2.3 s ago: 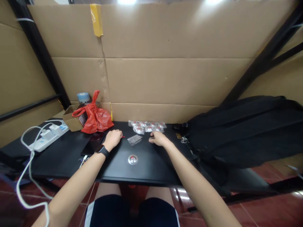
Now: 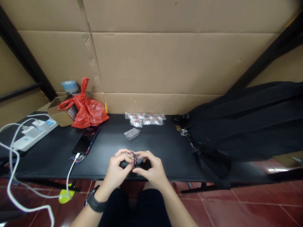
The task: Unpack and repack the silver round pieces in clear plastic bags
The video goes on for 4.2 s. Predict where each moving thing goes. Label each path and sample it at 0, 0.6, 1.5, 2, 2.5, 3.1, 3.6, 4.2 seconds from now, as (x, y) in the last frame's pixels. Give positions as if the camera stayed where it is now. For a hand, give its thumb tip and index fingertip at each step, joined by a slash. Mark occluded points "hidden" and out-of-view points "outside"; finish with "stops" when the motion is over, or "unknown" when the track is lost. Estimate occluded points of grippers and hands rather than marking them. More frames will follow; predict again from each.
silver round piece with red center: (132, 157) (132, 157) (132, 155) (135, 157) (138, 162) (143, 157) (145, 157) (148, 155)
silver round piece with red center: (135, 160) (135, 158) (146, 161) (144, 161) (140, 163) (145, 158) (148, 157) (150, 157)
small red stick: hidden (130, 160) (131, 154) (132, 157) (135, 157) (140, 157) (142, 157) hidden
clear plastic bag: (132, 134) (132, 134) (132, 134) (132, 134) (132, 134) (132, 134) (134, 133) (134, 144)
left hand: (132, 162)/(132, 167) (131, 161)/(130, 158) (131, 156)/(133, 157) (131, 157)/(134, 159) (135, 162)/(136, 162) (131, 155)/(131, 146) (136, 149)/(135, 143) (136, 164)/(141, 154)
right hand: (132, 171)/(138, 161) (139, 160)/(136, 162) (149, 157)/(150, 162) (148, 159)/(147, 163) (142, 162)/(141, 161) (144, 163)/(144, 154) (146, 164)/(147, 154) (148, 160)/(145, 151)

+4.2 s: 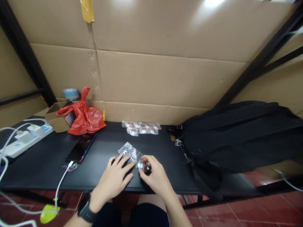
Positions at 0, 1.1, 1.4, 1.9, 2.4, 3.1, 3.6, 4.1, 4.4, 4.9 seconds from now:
silver round piece with red center: (143, 165) (136, 161) (135, 162) (134, 160) (135, 160) (134, 158) (129, 153) (126, 151) (133, 158) (133, 174)
clear plastic bag: (130, 153) (128, 153) (129, 154) (128, 154) (128, 154) (127, 154) (125, 154) (125, 157) (133, 168) (133, 174)
left hand: (131, 174)/(137, 163) (130, 174)/(134, 167) (128, 175)/(133, 170) (128, 175)/(134, 169) (128, 175)/(133, 171) (128, 175)/(132, 170) (127, 174)/(131, 170) (124, 171)/(126, 160) (128, 184)/(132, 170) (124, 179)/(127, 166)
right hand: (143, 169)/(140, 160) (140, 162)/(135, 160) (139, 169)/(136, 168) (138, 163)/(134, 164) (138, 165)/(137, 162) (135, 163)/(134, 154) (132, 156)/(131, 150) (130, 166)/(128, 155) (136, 189)/(136, 167) (144, 181)/(143, 184)

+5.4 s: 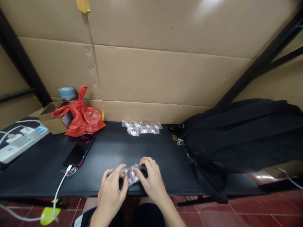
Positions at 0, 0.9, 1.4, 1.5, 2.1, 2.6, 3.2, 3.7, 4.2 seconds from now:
silver round piece with red center: (132, 175) (131, 172) (148, 134) stops
clear plastic bag: (132, 175) (131, 172) (148, 134) stops
left hand: (124, 177)/(126, 167) (126, 174)/(125, 176) (120, 177)/(121, 161) (120, 175)/(122, 161) (132, 169)/(133, 154) (132, 169)/(133, 154) (128, 159)/(126, 147) (127, 156)/(125, 144) (127, 154)/(125, 143)
right hand: (138, 170)/(138, 170) (137, 176)/(133, 170) (149, 149)/(147, 138) (150, 147)/(149, 136) (146, 170)/(149, 156) (146, 171)/(149, 156) (146, 165)/(148, 152) (147, 158)/(149, 147) unknown

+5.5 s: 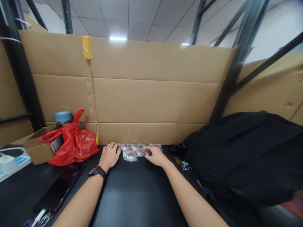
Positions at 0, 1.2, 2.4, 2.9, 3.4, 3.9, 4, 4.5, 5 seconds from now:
silver round piece with red center: (148, 152) (149, 160) (143, 162) (148, 160) (144, 166) (147, 175) stops
silver round piece with red center: hidden (140, 162) (140, 162) (140, 162) (137, 168) (136, 177) stops
clear plastic bag: (148, 151) (148, 146) (111, 147) stops
clear plastic bag: (140, 152) (140, 152) (140, 152) (140, 152) (140, 152) (135, 157) (135, 158) (137, 155) (138, 150)
silver round piece with red center: hidden hidden hidden hidden hidden hidden hidden (136, 165) (136, 173)
left hand: (120, 149)/(120, 148) (134, 160)/(141, 151) (112, 152)/(115, 149) (126, 161)/(132, 152) (131, 158)/(130, 158) (130, 152)/(131, 155) (132, 153)/(133, 155) (133, 152)/(132, 148) (132, 150)/(129, 143)
right hand: (147, 156)/(144, 153) (154, 140)/(153, 139) (142, 166)/(135, 162) (149, 163)/(144, 161) (141, 172)/(135, 167) (139, 158)/(137, 153) (138, 158)/(138, 151) (141, 150)/(142, 150) (141, 150)/(144, 145)

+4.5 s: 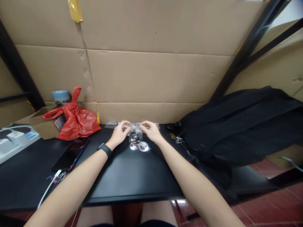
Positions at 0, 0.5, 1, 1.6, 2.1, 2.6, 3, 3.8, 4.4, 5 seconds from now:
clear plastic bag: (135, 131) (136, 126) (134, 127) (134, 126) (115, 125) (116, 125) (115, 125) (111, 125) stops
clear plastic bag: hidden hidden hidden hidden (140, 128) (140, 128) (138, 127) (135, 133) (133, 126) (134, 128)
silver round piece with red center: hidden hidden hidden hidden hidden hidden (138, 128) (135, 132) (129, 139) (129, 139)
left hand: (131, 128)/(131, 125) (131, 126)/(128, 121) (130, 128)/(132, 124) (132, 134)/(137, 132) (116, 127)/(115, 127) (117, 126)/(117, 125) (124, 130)/(125, 127) (134, 138)/(134, 128) (129, 128)/(129, 124) (132, 134)/(137, 134)
right hand: (139, 126)/(140, 127) (139, 126)/(142, 122) (138, 129)/(138, 123) (137, 129)/(137, 124) (141, 132)/(137, 129) (141, 134)/(138, 129) (140, 131)/(140, 127) (136, 129)/(138, 130) stops

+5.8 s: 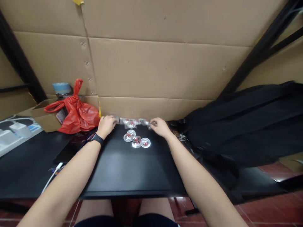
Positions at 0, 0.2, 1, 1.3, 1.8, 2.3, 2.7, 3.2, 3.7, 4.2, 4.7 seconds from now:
clear plastic bag: (150, 124) (151, 125) (140, 126) (139, 129) (138, 129) (136, 124) (137, 121) (137, 120) (113, 119) stops
silver round piece with red center: hidden hidden (142, 128) (138, 130) (136, 138) (127, 150) stops
silver round piece with red center: hidden hidden hidden hidden hidden (137, 133) (136, 137) (134, 141) stops
left hand: (117, 122)/(118, 123) (118, 124)/(117, 123) (133, 124)/(134, 123) (135, 136)/(137, 124) (137, 130)/(137, 131) (134, 123)/(135, 122) (137, 138)/(144, 127) (134, 129)/(140, 128) (115, 125)/(117, 123) (115, 125)/(117, 122) (117, 123)/(120, 123)
right hand: (151, 126)/(150, 125) (153, 130)/(149, 127) (140, 129)/(141, 126) (139, 125)/(144, 127) (139, 123)/(142, 126) (139, 127)/(141, 124) (140, 124)/(143, 120) (140, 121)/(142, 118) (136, 130)/(133, 129) (145, 133)/(139, 128) (146, 121)/(145, 122)

